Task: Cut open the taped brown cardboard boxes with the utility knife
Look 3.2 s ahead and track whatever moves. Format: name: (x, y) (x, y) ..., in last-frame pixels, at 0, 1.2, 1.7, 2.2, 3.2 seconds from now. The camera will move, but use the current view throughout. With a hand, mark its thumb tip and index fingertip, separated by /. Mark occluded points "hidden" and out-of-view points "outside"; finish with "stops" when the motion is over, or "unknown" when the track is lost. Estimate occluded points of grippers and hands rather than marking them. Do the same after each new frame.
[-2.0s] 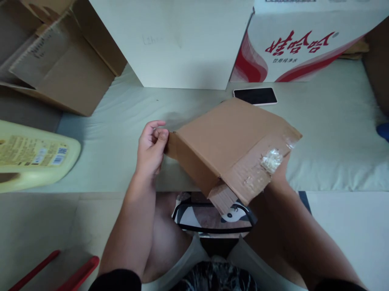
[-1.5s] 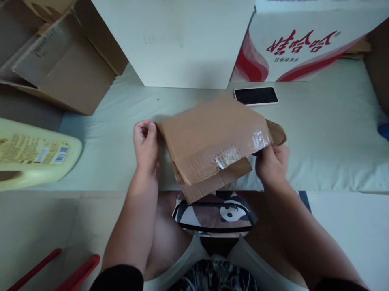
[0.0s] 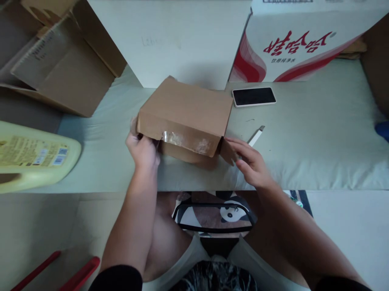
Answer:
brown cardboard box with shiny tape: (185, 120) (196, 147) (187, 133) (189, 128) (197, 115)
right hand: (234, 159)/(224, 145) (250, 177)/(236, 150) (246, 145)/(253, 135) (250, 135)/(254, 132) (240, 146)/(238, 154)

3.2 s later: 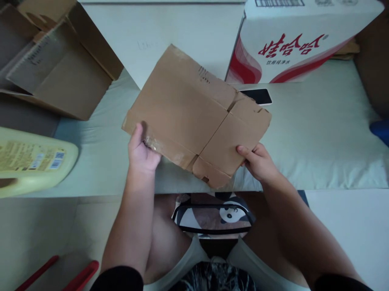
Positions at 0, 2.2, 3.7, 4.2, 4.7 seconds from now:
brown cardboard box with notched flaps and black print: (40, 55) (40, 55) (122, 119) (168, 136) (181, 137)
left hand: (145, 120)/(150, 120) (150, 131)/(139, 148) (50, 140)/(70, 139) (120, 109)/(148, 120) (121, 114)/(148, 137)
right hand: (236, 147)/(235, 155) (343, 93)/(350, 88) (172, 102)/(178, 101) unknown

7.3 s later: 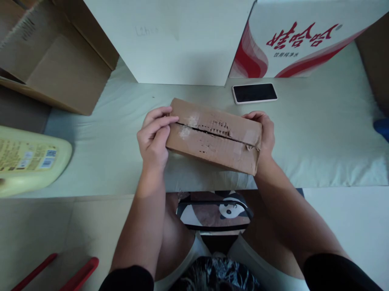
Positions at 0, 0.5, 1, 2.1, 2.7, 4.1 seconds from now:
brown cardboard box with notched flaps and black print: (214, 137) (192, 107) (200, 83) (195, 124) (196, 127) (194, 123)
left hand: (168, 126)/(175, 119) (132, 119)/(141, 114) (166, 113)/(189, 137) (178, 132)/(185, 125) (182, 133)/(189, 128) (205, 153)/(197, 160)
right hand: (260, 113)/(249, 120) (247, 128)/(228, 124) (238, 141)/(232, 106) (214, 159)/(209, 155) (225, 145)/(222, 152) (212, 149)/(215, 153)

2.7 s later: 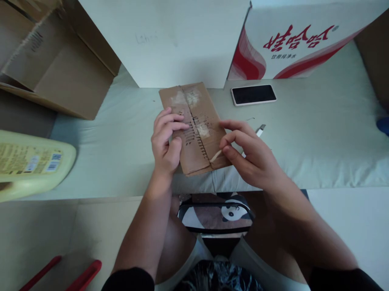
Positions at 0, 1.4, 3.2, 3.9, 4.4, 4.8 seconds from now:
white utility knife: (257, 135) (257, 135) (247, 206) (229, 208) (230, 208) (231, 215)
left hand: (180, 136)/(188, 130) (203, 155)/(196, 162) (197, 149)/(195, 145) stops
right hand: (223, 147)/(220, 153) (211, 151)/(213, 155) (236, 199)/(232, 202) (220, 187)/(209, 183) (221, 185)/(212, 187) (222, 188)/(221, 202)

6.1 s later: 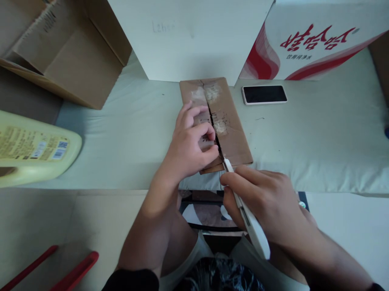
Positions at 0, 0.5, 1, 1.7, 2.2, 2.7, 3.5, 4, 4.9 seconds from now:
brown cardboard box with notched flaps and black print: (215, 125) (215, 126) (215, 126) (213, 125) (213, 125) (221, 124) (221, 125) (212, 123) (215, 112)
white utility knife: (246, 210) (271, 214) (282, 228) (260, 173) (251, 157) (279, 154) (278, 157) (262, 157) (264, 136)
left hand: (209, 145)/(209, 145) (209, 145)/(209, 143) (208, 145)/(207, 144) (210, 140)/(208, 142) (208, 131)/(209, 138) (214, 127)/(212, 133) (219, 132)/(210, 136) (206, 138)/(205, 138) (182, 127)/(182, 121)
right hand: (235, 185)/(234, 198) (245, 188)/(236, 195) (248, 199)/(238, 204) (237, 166)/(235, 161) (222, 168)/(233, 147) (255, 153)/(260, 140) (252, 154)/(257, 143) (234, 164)/(243, 146) (246, 150)/(262, 132)

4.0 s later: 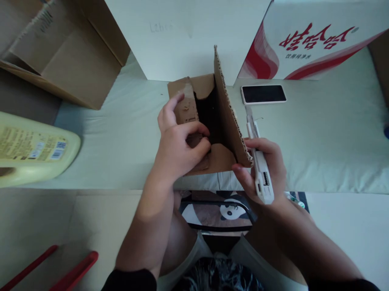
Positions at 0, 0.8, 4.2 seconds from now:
brown cardboard box with notched flaps and black print: (210, 123) (213, 112) (217, 143)
white utility knife: (259, 158) (263, 136) hidden
left hand: (204, 139)/(203, 138) (181, 127)/(180, 121) (185, 132)/(177, 132)
right hand: (231, 164)/(240, 146) (245, 150)/(261, 131) (307, 130)/(268, 142)

